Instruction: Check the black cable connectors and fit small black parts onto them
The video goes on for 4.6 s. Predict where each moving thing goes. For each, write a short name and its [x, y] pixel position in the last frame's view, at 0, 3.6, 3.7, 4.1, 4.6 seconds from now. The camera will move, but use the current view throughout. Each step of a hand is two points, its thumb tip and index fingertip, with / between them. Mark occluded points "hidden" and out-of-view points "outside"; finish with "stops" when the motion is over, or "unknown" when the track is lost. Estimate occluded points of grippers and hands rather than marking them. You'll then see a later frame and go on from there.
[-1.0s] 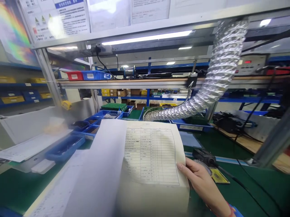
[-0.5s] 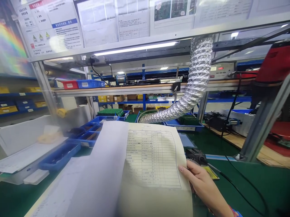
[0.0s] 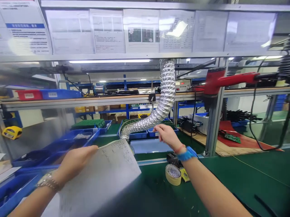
short black connector cable: hidden [126, 201] [126, 201] [122, 201] [122, 183]

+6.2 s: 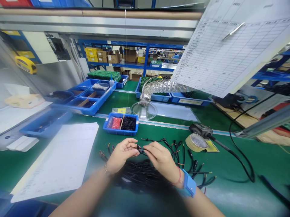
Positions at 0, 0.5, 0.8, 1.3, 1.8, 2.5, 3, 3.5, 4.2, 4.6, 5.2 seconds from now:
short black connector cable: [147, 151] [145, 152] [144, 152] [144, 154] [143, 154] [141, 156] [152, 136] stops
short black connector cable: hidden hidden hidden hidden hidden hidden [145, 150] [144, 150] [150, 147] stops
small black plastic part: [138, 147] [140, 152] [140, 152] [140, 155] [139, 153] [138, 156] [149, 136] stops
small black plastic part: hidden hidden hidden hidden hidden hidden hidden [128, 123] [135, 144] stops
left hand: [138, 151]/[138, 143] [138, 156]/[142, 154] [138, 156]/[142, 154] [139, 158]/[142, 158] [139, 155]/[141, 157] [140, 158]/[144, 160] [129, 128]/[129, 128] [130, 126]/[130, 126] [135, 146]/[135, 142] [137, 148]/[136, 144] [136, 146]/[138, 143]
right hand: [147, 152]/[142, 149] [144, 151]/[145, 158] [143, 153]/[145, 159] [142, 155]/[143, 162] [142, 153]/[142, 160] [140, 155]/[142, 163] [151, 135]/[149, 135] [140, 149]/[140, 151] [148, 146]/[145, 150] stops

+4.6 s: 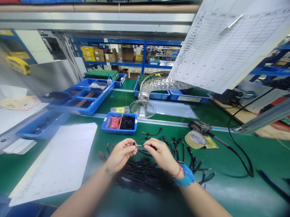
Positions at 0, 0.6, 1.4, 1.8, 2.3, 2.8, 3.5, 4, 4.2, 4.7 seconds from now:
short black connector cable: [150, 146] [150, 147] [146, 152] [144, 154] [145, 154] [144, 154] [143, 155] [153, 134] [156, 136] [156, 136]
small black plastic part: [134, 145] [135, 145] [140, 151] [140, 155] [139, 152] [140, 153] [140, 155] [150, 133] hidden hidden
left hand: [135, 147]/[135, 144] [134, 145]/[136, 142] [139, 154]/[142, 151] [139, 158]/[145, 155] [138, 155]/[142, 151] [138, 155]/[143, 152] [139, 157]/[144, 155] [129, 127]/[131, 128] [129, 128]/[131, 128] [128, 126]/[129, 123]
right hand: [146, 146]/[144, 149] [148, 146]/[145, 149] [144, 151]/[143, 156] [141, 154]/[146, 161] [143, 152]/[144, 159] [141, 153]/[143, 162] [141, 154]/[143, 164] [154, 132]/[151, 131] [150, 140]/[148, 138] [149, 142]/[147, 144]

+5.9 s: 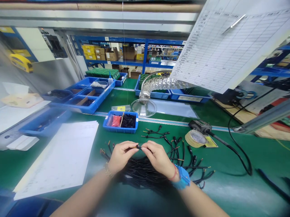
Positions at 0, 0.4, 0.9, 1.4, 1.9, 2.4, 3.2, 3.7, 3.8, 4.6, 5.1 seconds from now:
short black connector cable: [145, 148] [141, 151] [141, 150] [146, 137] [149, 137] [153, 137] stops
short black connector cable: [147, 152] [147, 152] [147, 152] [147, 152] [146, 150] [148, 143] [147, 147] [146, 149] [144, 150] [144, 154] [143, 153]
small black plastic part: [138, 146] [139, 151] [138, 150] [143, 136] hidden hidden hidden hidden hidden hidden hidden
small black plastic part: hidden hidden hidden hidden hidden [133, 140] [135, 145] [136, 146] [138, 149] [140, 153] [140, 152]
left hand: [137, 149]/[139, 147] [138, 154]/[143, 152] [137, 152]/[140, 150] [134, 141]/[136, 136] [127, 126]/[126, 125] [134, 141]/[135, 137] [136, 148]/[136, 142] [138, 151]/[137, 143] [139, 153]/[138, 148] [141, 155]/[142, 153] [139, 155]/[141, 153]
right hand: [143, 148]/[141, 151] [140, 149]/[142, 157] [140, 149]/[141, 158] [147, 138]/[145, 139] [145, 143]/[144, 142] [148, 143]/[148, 145] [147, 148]/[144, 148] [145, 151]/[141, 150] [144, 151]/[140, 151] [142, 152]/[143, 159] [142, 153]/[142, 156]

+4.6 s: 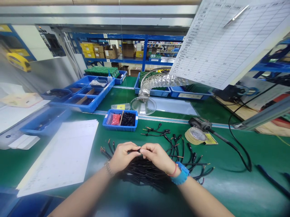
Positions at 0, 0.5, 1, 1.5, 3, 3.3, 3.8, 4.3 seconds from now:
bundle of long black cables: [144, 169] [144, 169] [144, 169] [144, 169] [153, 173] [173, 194] [128, 158] [128, 158]
bunch of short black cables: hidden hidden hidden hidden [151, 132] [151, 134] [146, 138] [127, 147]
left hand: [140, 152]/[142, 151] [139, 152]/[140, 150] [140, 154]/[140, 154] [140, 153]/[140, 154] [140, 187]/[148, 158] [154, 215]/[159, 179] [139, 143]/[148, 152] [134, 141]/[134, 142]
right hand: [141, 150]/[143, 156] [141, 150]/[141, 153] [140, 151]/[141, 156] [139, 151]/[141, 156] [154, 135]/[153, 133] [155, 134]/[154, 135] [145, 140]/[143, 140] [136, 161]/[127, 159]

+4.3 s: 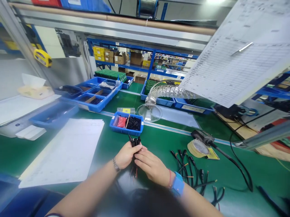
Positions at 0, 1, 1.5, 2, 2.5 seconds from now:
bunch of short black cables: [135, 151] [126, 154] [124, 153] [125, 156] hidden
clear bag of red parts: hidden [117, 123] [126, 115] [147, 138] [151, 142]
left hand: [143, 145]/[142, 147] [144, 166]/[143, 152] [147, 163]/[144, 151] [146, 154]/[146, 155] [156, 148]/[152, 148]
right hand: [143, 165]/[135, 162] [115, 121]/[116, 123] [132, 105]/[131, 107] [156, 124]/[154, 123] [152, 143]/[154, 147]

